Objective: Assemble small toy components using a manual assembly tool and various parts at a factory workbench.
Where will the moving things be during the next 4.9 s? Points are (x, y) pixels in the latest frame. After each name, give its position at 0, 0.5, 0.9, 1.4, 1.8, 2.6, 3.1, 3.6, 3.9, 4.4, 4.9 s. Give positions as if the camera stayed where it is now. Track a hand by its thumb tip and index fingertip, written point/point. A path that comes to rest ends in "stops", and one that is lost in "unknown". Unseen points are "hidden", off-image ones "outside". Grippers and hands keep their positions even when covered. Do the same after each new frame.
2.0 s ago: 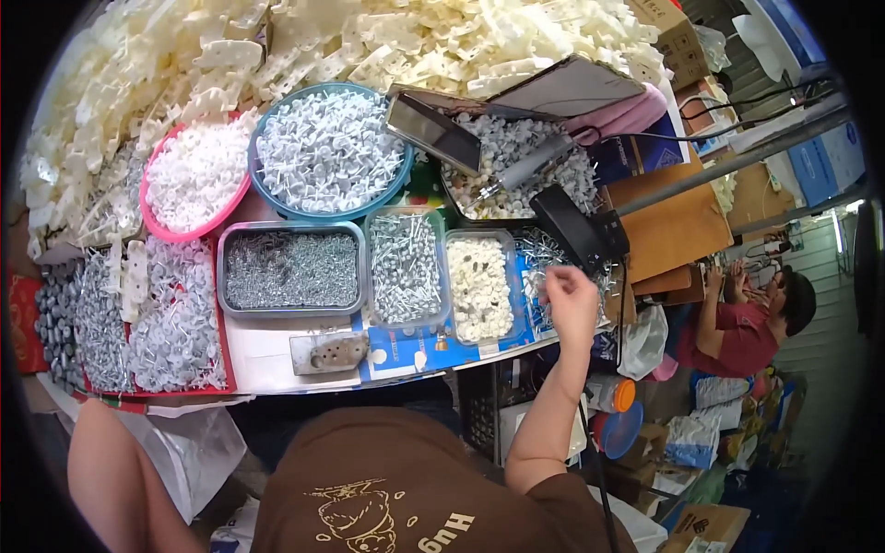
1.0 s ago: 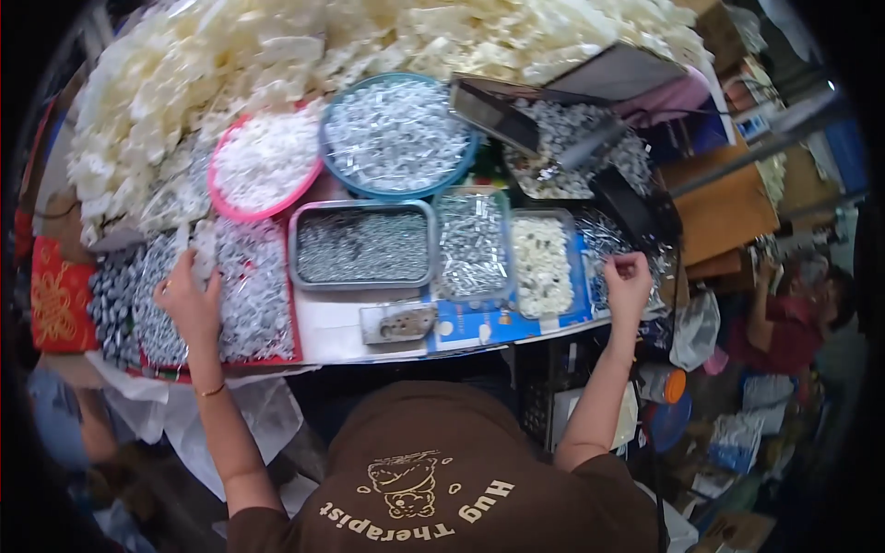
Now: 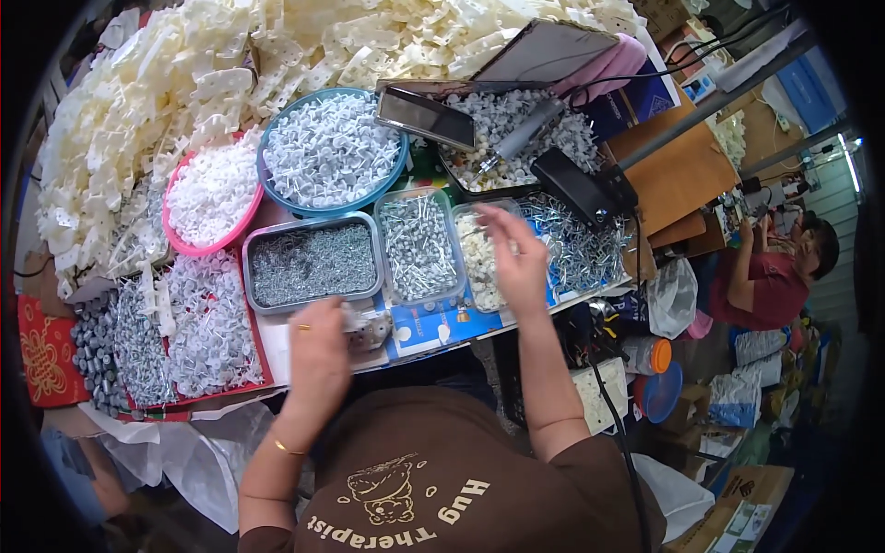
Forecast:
white plastic gearbox base: (357, 321) (372, 326) stops
thin metal axle: (473, 272) (403, 295) (403, 304) (396, 318) (393, 327) (386, 344) (386, 344) (386, 344) hidden hidden hidden
small gray gear with shaft: hidden hidden hidden hidden hidden hidden hidden hidden hidden (354, 172) (343, 237)
left hand: (337, 334)/(332, 310) (359, 354)/(354, 333) (362, 352)/(361, 338) (368, 347)/(361, 338) (370, 344)/(360, 339) (211, 299)/(205, 297) (210, 297)/(204, 300) (269, 306)/(265, 307) (368, 324)/(363, 320) (374, 333)/(370, 330) (356, 336)/(351, 334)
right hand: (497, 226)/(487, 208) (424, 299)/(406, 290) (423, 302)/(405, 296) (417, 315)/(401, 309) (382, 372)/(385, 361) (414, 281)/(413, 270) (386, 322)/(387, 316) (386, 197)/(391, 189) (352, 166)/(365, 162) (362, 172)/(368, 168) (347, 237)/(353, 230)

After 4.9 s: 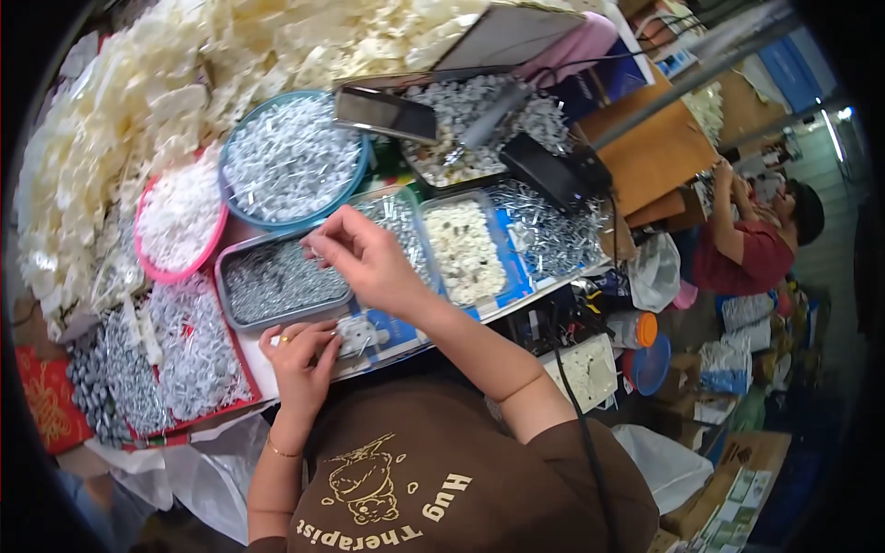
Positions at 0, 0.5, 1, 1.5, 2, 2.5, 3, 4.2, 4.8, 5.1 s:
small gray gear with shaft: (310, 249) (312, 267) (314, 286) (317, 304) (310, 325) hidden hidden hidden hidden hidden
small white plastic gear: hidden hidden hidden hidden hidden hidden hidden (288, 311) (331, 343) hidden
left hand: (336, 342)/(330, 342) (189, 242)/(189, 233) (182, 235)/(179, 235) (297, 318)/(298, 309) (294, 329)/(297, 321) (339, 339)/(330, 336) (190, 268)/(187, 262) (284, 321)/(278, 313) (341, 369)/(337, 358) (348, 368)/(340, 358)
right hand: (314, 249)/(320, 241) (324, 279)/(325, 265) (327, 262)/(332, 259) (319, 292)/(321, 288) (310, 318)/(312, 309) (296, 261)/(302, 252) (313, 263)/(313, 252) (306, 304)/(295, 299) (343, 317)/(339, 300) (351, 349)/(331, 337)

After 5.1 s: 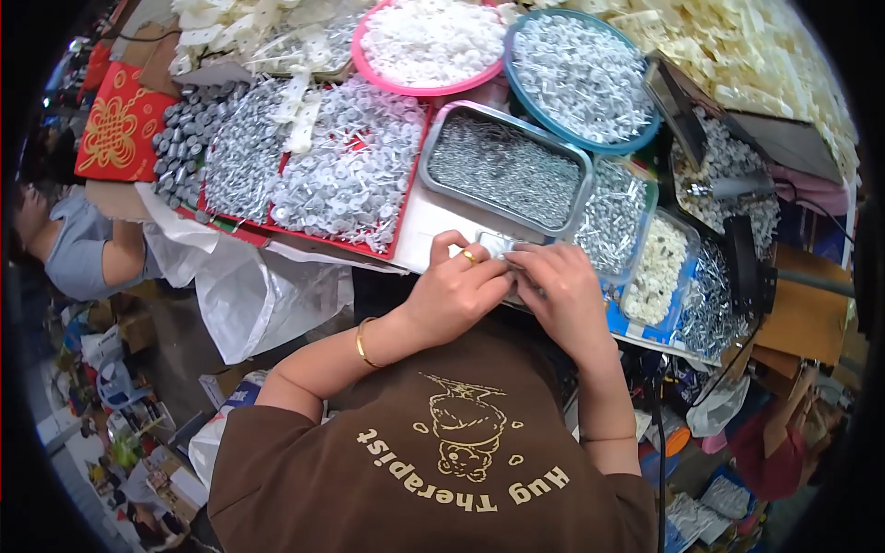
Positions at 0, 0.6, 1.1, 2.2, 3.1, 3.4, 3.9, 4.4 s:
white perforated gearbox cover: hidden hidden hidden hidden hidden hidden (628, 77) (649, 219)
left hand: (501, 293)/(505, 280) (468, 239)/(468, 226) (244, 163)/(236, 162) (454, 238)/(462, 228) (499, 280)/(499, 262) (489, 246)/(483, 214) (197, 148)/(192, 141) (192, 143)/(182, 141)
right hand: (521, 279)/(515, 257) (539, 274)/(536, 247) (727, 177)/(730, 174) (710, 172)/(715, 160) (604, 194)/(613, 175) (612, 23)/(633, 8) (631, 89)/(647, 66) (640, 228)/(647, 202)

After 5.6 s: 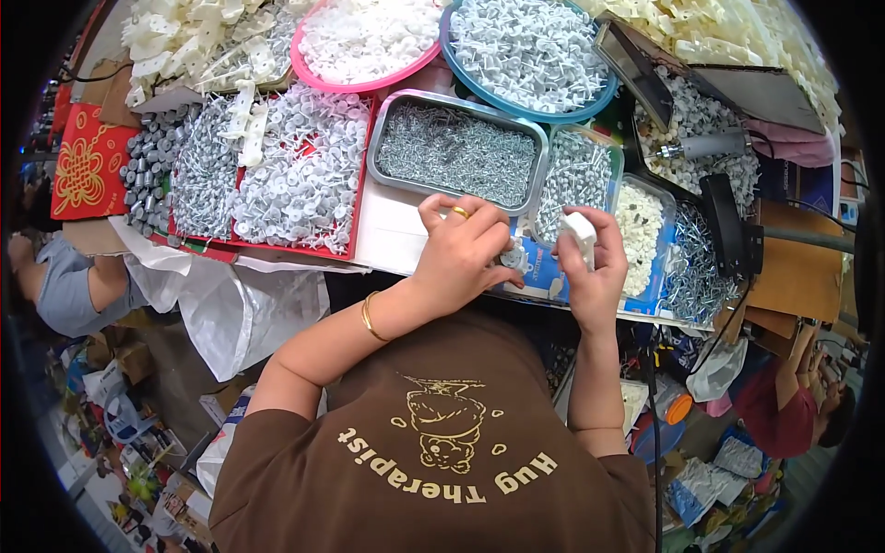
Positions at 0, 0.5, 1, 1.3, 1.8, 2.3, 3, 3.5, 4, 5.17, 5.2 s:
white plastic gearbox base: (512, 260) (512, 260) hidden hidden hidden hidden (491, 256) (495, 259) (495, 260) hidden hidden
white perforated gearbox cover: (579, 238) (527, 251) (487, 250) (483, 255) (495, 252) stops
left hand: (518, 285)/(502, 248) (464, 268)/(463, 235) (454, 261)/(446, 255) (454, 270)/(449, 244) (476, 276)/(477, 233) (478, 274)/(482, 232) (466, 272)/(478, 234) (462, 265)/(479, 236) (477, 269)/(469, 241) stops
right hand: (559, 231)/(564, 213) (525, 261)/(542, 232) (486, 269)/(492, 237) (482, 273)/(485, 239) (508, 274)/(513, 238) (508, 273)/(511, 238) (503, 272)/(510, 236) (485, 306)/(501, 283) (487, 295)/(498, 282) (617, 255)/(621, 244) (606, 259)/(612, 248)

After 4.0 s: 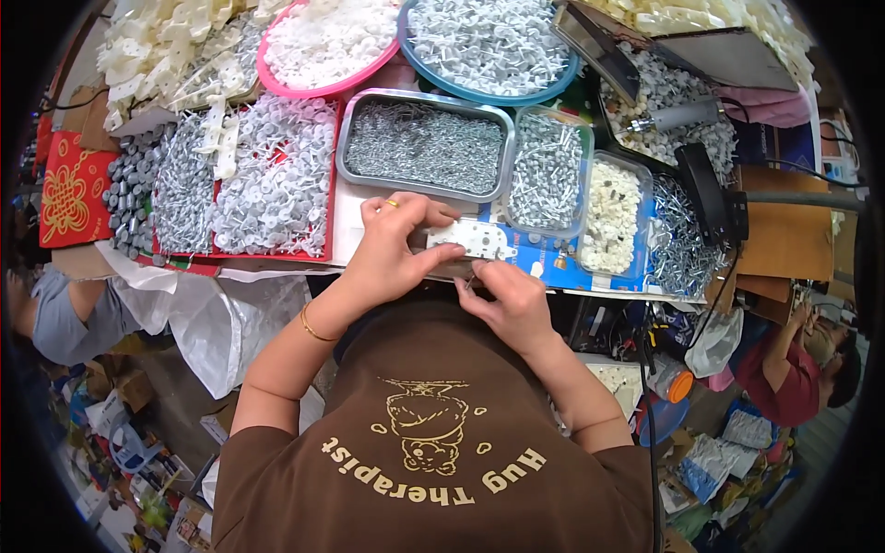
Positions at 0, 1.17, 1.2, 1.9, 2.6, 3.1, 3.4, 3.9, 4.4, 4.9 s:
left hand: (453, 259)/(443, 232) (447, 265)/(448, 229) (449, 263)/(446, 227) (450, 261)/(440, 227) (437, 259)/(446, 229) (429, 193)/(427, 167) (443, 171)/(438, 166) (441, 161)/(435, 158) (441, 161)/(447, 154) (429, 223)/(426, 222)
right hand: (467, 285)/(476, 271) (594, 231)/(598, 220) (583, 236)/(588, 224) (545, 223)/(550, 214) (567, 194)/(571, 188) (472, 165)/(478, 158) (483, 166)/(488, 160) (483, 224)/(487, 216) (476, 178)/(483, 169) (500, 194)/(500, 188)

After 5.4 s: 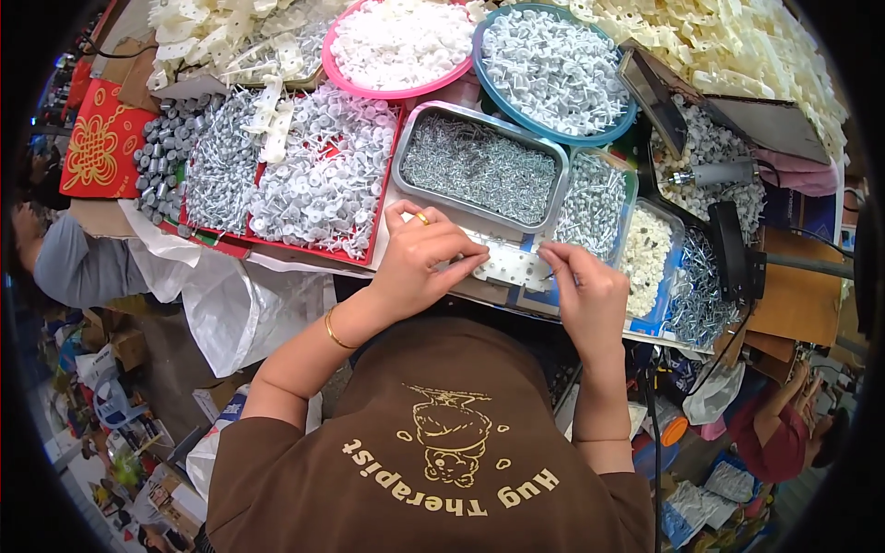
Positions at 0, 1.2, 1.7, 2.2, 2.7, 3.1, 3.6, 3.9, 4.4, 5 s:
gray electric screwdriver: (722, 173) (722, 173) (722, 173) (722, 173) (725, 165) (757, 164) (697, 282) (679, 318) (678, 310) (672, 286)
white perforated gearbox cover: (510, 264) (510, 264) (510, 264) (508, 262) (511, 266) (511, 266) (533, 270) stops
left hand: (478, 260)/(475, 257) (502, 201)/(499, 195) (503, 191)/(499, 193) (488, 197)/(494, 193) (479, 218)/(477, 212) (458, 219)/(474, 215) (529, 296)/(524, 285) (532, 296)/(526, 288) (537, 299)/(543, 286) (530, 290)/(540, 258)
right hand: (550, 256)/(551, 251) (539, 188)/(541, 182) (538, 266)/(551, 259) (511, 285)/(525, 277) (708, 151)/(746, 163) (743, 164)/(773, 184) (684, 258)/(631, 210) (638, 306)/(595, 239) (629, 298)/(603, 247) (626, 266)/(596, 236)

